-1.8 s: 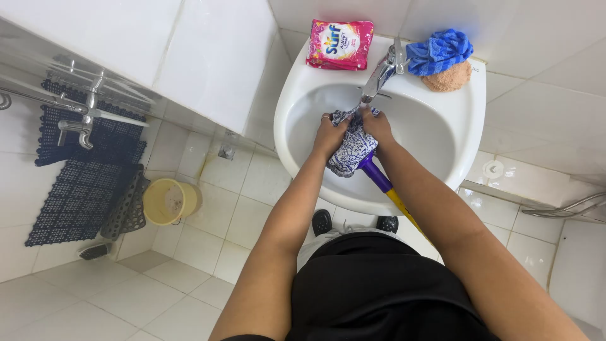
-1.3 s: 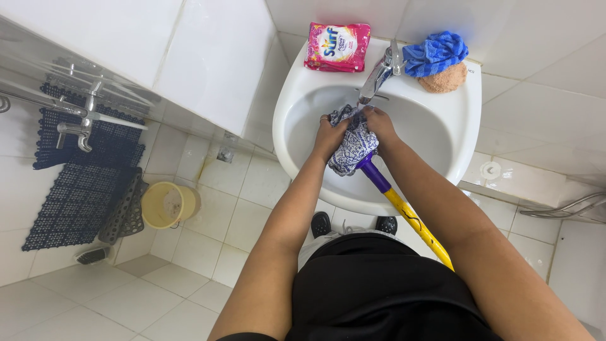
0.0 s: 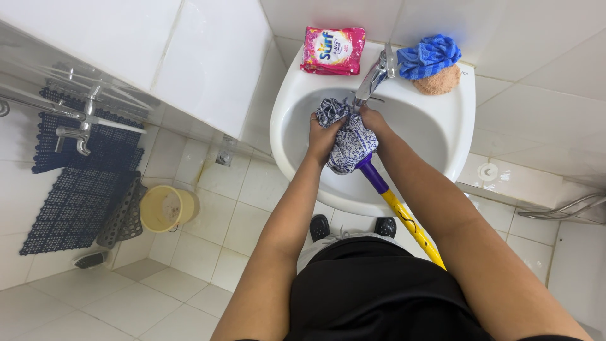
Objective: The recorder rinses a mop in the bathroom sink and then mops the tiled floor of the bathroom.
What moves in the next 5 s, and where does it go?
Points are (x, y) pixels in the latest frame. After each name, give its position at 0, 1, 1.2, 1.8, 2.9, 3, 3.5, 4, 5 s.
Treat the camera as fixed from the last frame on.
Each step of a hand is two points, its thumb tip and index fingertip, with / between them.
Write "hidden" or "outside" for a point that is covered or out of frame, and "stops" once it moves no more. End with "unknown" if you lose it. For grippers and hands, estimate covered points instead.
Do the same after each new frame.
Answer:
mop with yellow handle and blue-white head: (366, 166) (367, 161) (373, 156) (372, 143) (361, 151) (357, 152) (356, 153) (364, 149) (372, 143)
left hand: (343, 119)/(330, 111) (339, 119)/(322, 110) (343, 110)/(323, 104) (348, 132)/(313, 112) (339, 103)/(313, 111) (336, 101)/(316, 107) (323, 103)/(324, 106) (346, 103)/(323, 107) (373, 128)/(359, 105)
right hand: (360, 103)/(351, 110) (348, 136)/(351, 117) (355, 128)/(352, 113) (356, 108)/(353, 99) (344, 122)/(341, 112) (346, 119)/(340, 103) (348, 112)/(356, 106) (363, 109)/(359, 111) (380, 98)/(372, 113)

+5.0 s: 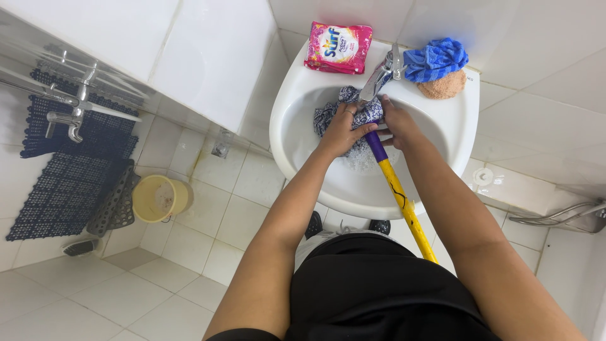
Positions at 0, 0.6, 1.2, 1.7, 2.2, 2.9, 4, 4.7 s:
mop with yellow handle and blue-white head: (374, 142) (373, 139) (377, 137) (374, 132) (373, 133) (361, 142) (362, 152) (358, 179)
left hand: (377, 127)/(363, 103) (354, 143)/(355, 105) (358, 136)/(359, 102) (355, 125)/(360, 102) (355, 127)/(358, 101) (340, 139)/(334, 109) (296, 119)/(296, 126) (323, 108)/(347, 118)
right hand: (384, 96)/(376, 111) (370, 106)/(372, 99) (376, 101)/(383, 99) (397, 76)/(404, 68) (378, 71)/(388, 70) (363, 102)/(370, 110) (349, 111)/(342, 110) (350, 142)/(342, 126)

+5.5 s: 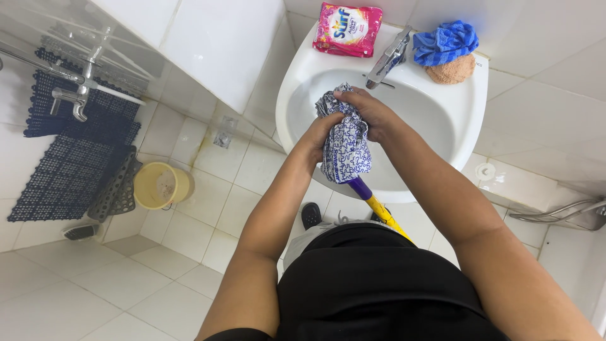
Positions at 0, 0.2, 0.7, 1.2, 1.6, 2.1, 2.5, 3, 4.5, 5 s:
mop with yellow handle and blue-white head: (355, 180) (355, 180) (355, 181) (357, 183) (354, 187) (357, 190) (357, 191) (364, 193) (360, 196) (358, 195)
left hand: (344, 114)/(353, 118) (345, 116)/(354, 120) (351, 101)/(325, 93) (359, 114)/(356, 106) (359, 118)/(358, 110) (359, 116)/(361, 115) (356, 115)/(347, 117) (356, 112)/(334, 100) (354, 110)/(338, 106) (362, 107)/(343, 98)
right hand: (336, 92)/(334, 94) (338, 97)/(336, 103) (337, 95)/(342, 92) (335, 97)/(344, 92) (359, 97)/(356, 99) (365, 113)/(339, 126) (357, 94)/(339, 104) (358, 92)/(349, 106) (334, 153)/(363, 121) (337, 159)/(355, 127)

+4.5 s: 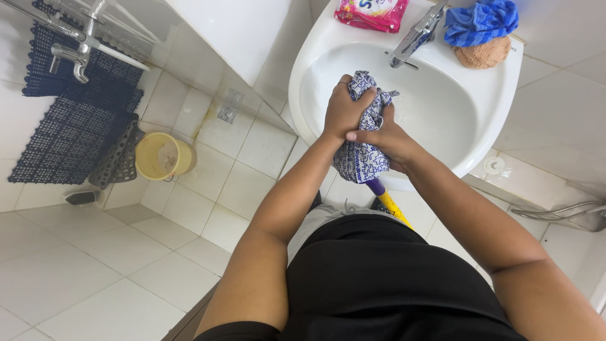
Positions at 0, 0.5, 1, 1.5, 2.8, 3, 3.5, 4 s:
mop with yellow handle and blue-white head: (372, 181) (370, 180) (370, 180) (367, 182) (384, 184) (379, 188) (341, 212) (363, 249)
left hand: (375, 90)/(357, 84) (384, 87)/(364, 76) (377, 86)/(357, 83) (352, 110)/(342, 112) (361, 118)/(346, 121) (354, 127)/(345, 130) (273, 176)/(272, 167) (263, 207)/(242, 200)
right hand: (352, 135)/(383, 103) (353, 140)/(374, 109) (354, 138)/(371, 107) (353, 128)/(367, 106) (425, 226)/(419, 203) (405, 236)/(401, 226) (397, 244)/(398, 239) (375, 264)/(384, 264)

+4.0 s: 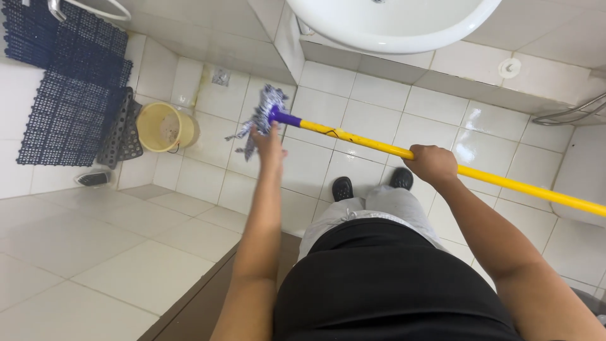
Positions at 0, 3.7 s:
mop with yellow handle and blue-white head: (388, 149) (460, 160)
left hand: (276, 123)/(253, 124) (480, 185)/(491, 178)
right hand: (404, 160)/(413, 160) outside

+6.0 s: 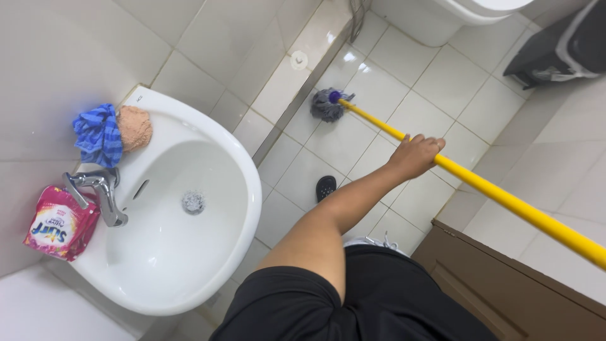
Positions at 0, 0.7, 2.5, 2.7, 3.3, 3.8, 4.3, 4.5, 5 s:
mop with yellow handle and blue-white head: (402, 137) (384, 226) (391, 207) (409, 189) (432, 230) (391, 336) (404, 301) (451, 253) (548, 129)
left hand: (436, 161)/(437, 149) (383, 196)/(376, 192) (390, 226)/(391, 226) (393, 182)/(395, 180) (414, 215)/(416, 205) outside (391, 328)/(390, 330) (424, 266)/(431, 267) (484, 162)/(507, 154)

